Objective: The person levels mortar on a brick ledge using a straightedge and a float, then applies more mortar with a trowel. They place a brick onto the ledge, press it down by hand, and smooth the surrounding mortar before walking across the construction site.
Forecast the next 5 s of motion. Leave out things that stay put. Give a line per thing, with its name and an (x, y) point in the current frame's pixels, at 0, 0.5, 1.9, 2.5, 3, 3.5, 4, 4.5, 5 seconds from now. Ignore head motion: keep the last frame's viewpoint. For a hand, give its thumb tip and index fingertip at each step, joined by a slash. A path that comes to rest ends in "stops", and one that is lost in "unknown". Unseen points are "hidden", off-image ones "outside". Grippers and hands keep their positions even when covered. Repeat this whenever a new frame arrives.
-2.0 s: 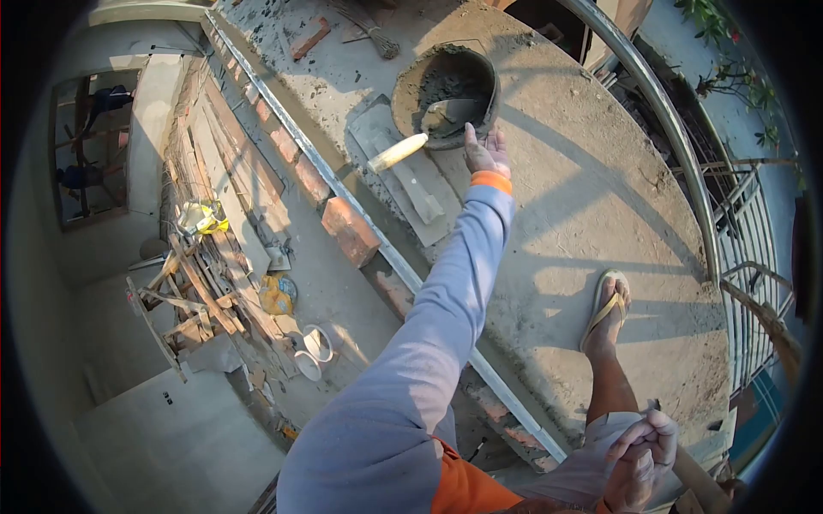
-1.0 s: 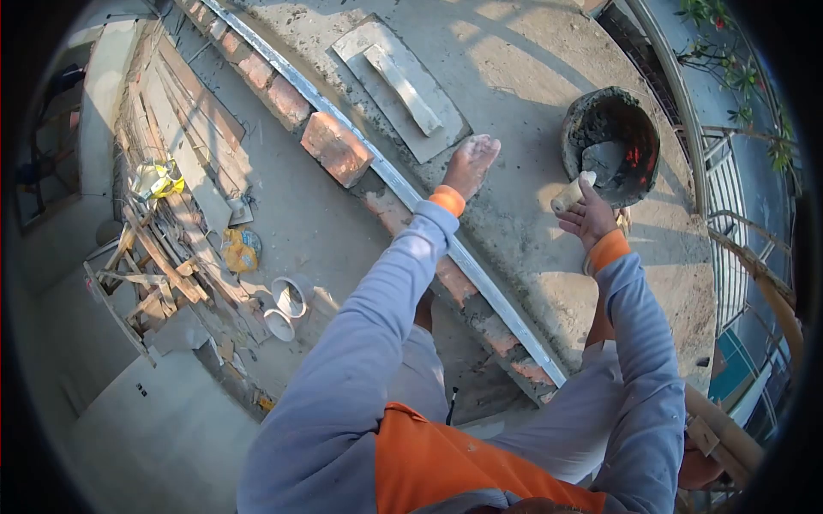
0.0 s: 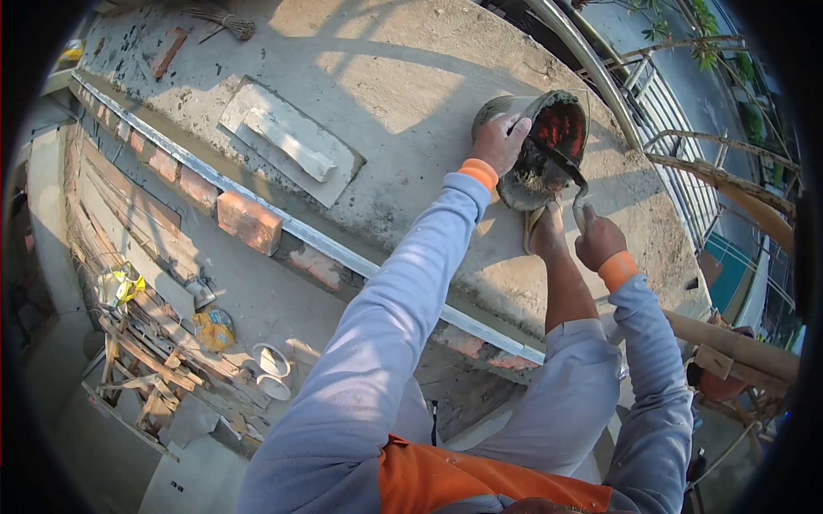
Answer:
black mortar bucket: (531, 145) (541, 167) (530, 176) (494, 137) (503, 138) stops
pointed trowel with pale handle: (566, 173) (535, 227) (514, 222) (535, 207) (382, 226) (339, 217) (367, 228) (369, 237) (369, 242)
left hand: (530, 122)/(521, 116) (538, 146)/(532, 135) (517, 159)/(512, 148) (428, 132)/(428, 131) (312, 240)/(293, 231) stops
right hand: (584, 235)/(587, 213) (537, 283)/(541, 257) (535, 261)/(539, 247) (521, 239)/(524, 235) (415, 240)/(417, 230) (363, 222)/(360, 218) (391, 232)/(388, 222) (401, 244)/(398, 233) (407, 252)/(402, 237)

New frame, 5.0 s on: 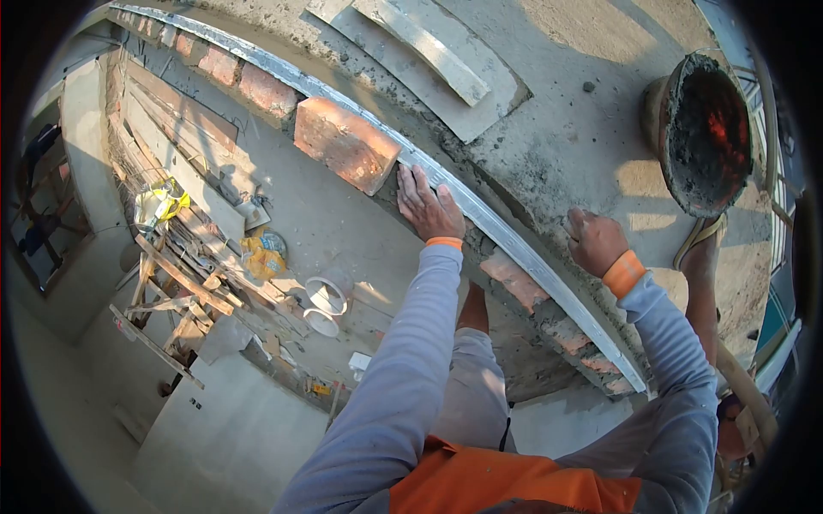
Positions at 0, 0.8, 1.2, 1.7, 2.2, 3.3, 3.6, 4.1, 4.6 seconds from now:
pointed trowel with pale handle: (530, 209) (503, 191) (484, 162) (485, 185) (480, 155) (449, 146) (457, 147) (452, 144) (486, 185)
right hand: (574, 236)/(573, 215) (552, 205)/(545, 187) (521, 178)/(511, 161) (534, 206)/(531, 194) (528, 183)/(525, 167) (501, 170)/(495, 159) (509, 174)/(504, 163) (506, 171)/(501, 160) (536, 203)/(533, 194)

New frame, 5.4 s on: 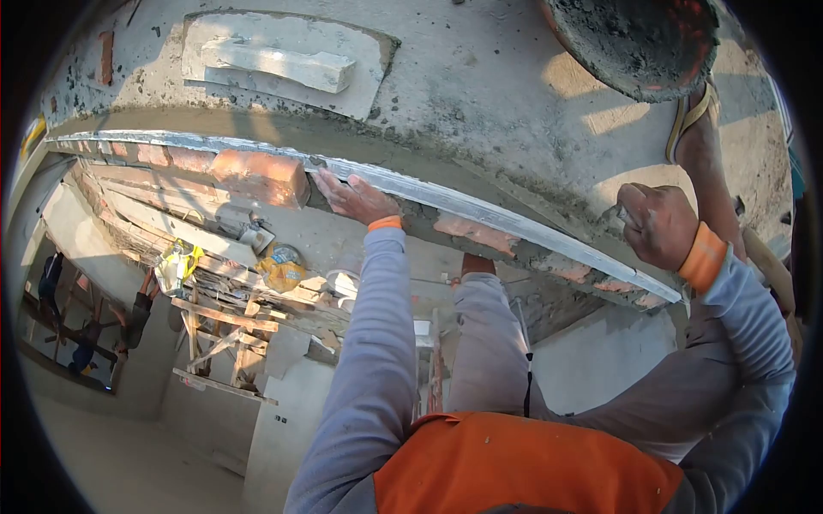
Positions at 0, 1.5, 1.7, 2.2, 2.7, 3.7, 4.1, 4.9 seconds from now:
pointed trowel with pale handle: (566, 215) (619, 347) (484, 404) (457, 299) (428, 399) (400, 396) (399, 400) (344, 428)
left hand: (354, 177)/(324, 169) (402, 312)/(385, 291) (382, 351)/(367, 335) (357, 392)/(346, 373) (365, 373)/(359, 360) (373, 373)/(368, 362) (358, 383)/(352, 369) (366, 392)/(357, 377)
right hand: (635, 225)/(634, 209) (669, 366)/(677, 369) (555, 439)/(561, 441) (545, 340)/(552, 323) (474, 398)/(480, 395) (446, 383)/(457, 378) (444, 387)/(453, 381) (409, 418)/(416, 408)

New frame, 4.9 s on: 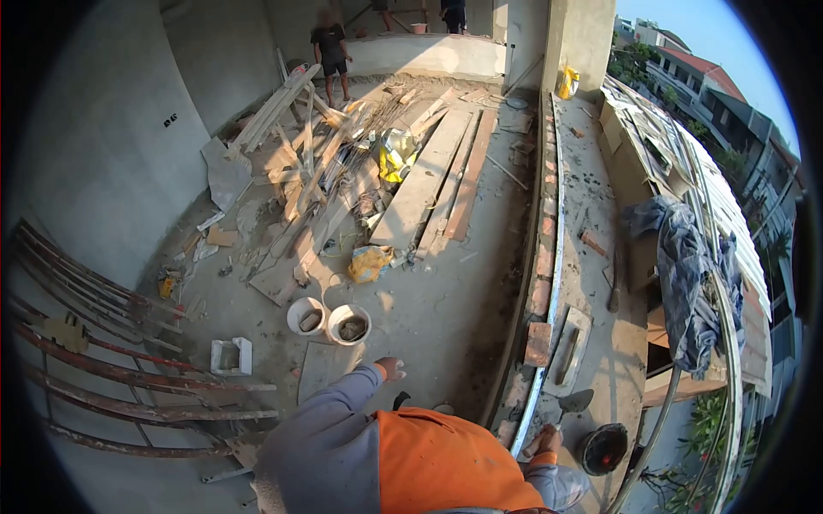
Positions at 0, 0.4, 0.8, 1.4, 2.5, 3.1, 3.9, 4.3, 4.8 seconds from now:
pointed trowel with pale handle: (572, 403) (577, 405) (577, 410) (581, 432) (576, 450) (615, 479) (602, 454) (599, 459) (601, 461)
left hand: (404, 376)/(400, 364) (415, 378)/(412, 366) (404, 381)/(400, 370) (442, 382)/(439, 371) (394, 398)/(389, 390) (504, 421)/(499, 411) (531, 406)/(522, 398) stops
right hand: (549, 425)/(546, 426) (550, 427)/(549, 428) (549, 433)/(549, 434) (551, 451)/(551, 453) (549, 464)/(554, 464) (601, 490)/(602, 489) (595, 475)/(596, 472) (596, 477)/(597, 475) (598, 479)/(603, 473)

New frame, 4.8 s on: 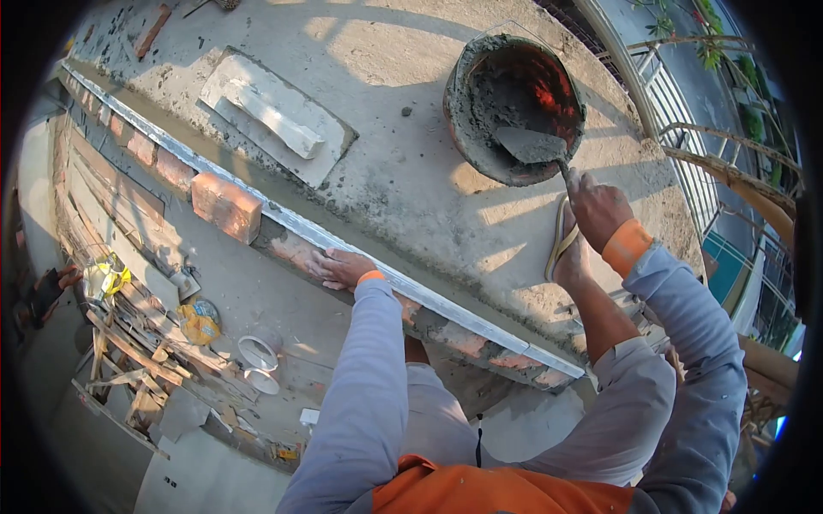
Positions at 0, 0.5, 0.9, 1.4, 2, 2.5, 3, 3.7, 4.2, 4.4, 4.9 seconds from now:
pointed trowel with pale handle: (540, 149) (557, 129) (538, 147) (535, 166) (418, 195) (390, 226) (357, 234) (392, 241) (372, 219) (367, 241) (391, 258)
right hand: (582, 194)/(578, 167) (597, 189)/(588, 168) (589, 192)/(576, 171) (599, 212)/(579, 197) (440, 268)/(439, 232) (434, 256)/(430, 241) (406, 241)/(393, 231) (433, 257)/(424, 246) (415, 243)/(407, 231) (412, 252)/(405, 242) (431, 270)/(426, 261)

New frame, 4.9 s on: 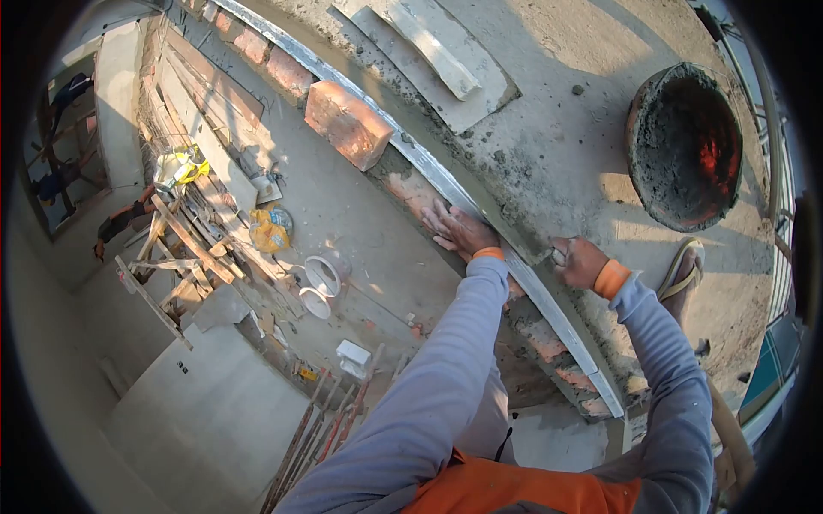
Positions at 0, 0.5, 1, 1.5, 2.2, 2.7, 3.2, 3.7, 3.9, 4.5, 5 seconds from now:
pointed trowel with pale handle: (522, 239) (528, 232) (539, 239) (529, 220) (494, 180) (526, 230) (511, 227) (484, 192) (534, 255) (716, 229) (709, 185)
right hand: (559, 268)/(557, 256) (563, 262)/(563, 251) (562, 260)/(561, 252) (562, 249)/(565, 240) (537, 217)/(531, 205) (566, 266)/(558, 251) (556, 260)/(551, 245) (532, 223)/(525, 211) (583, 281)/(579, 265) (735, 276)/(745, 256) (739, 220)/(738, 218)

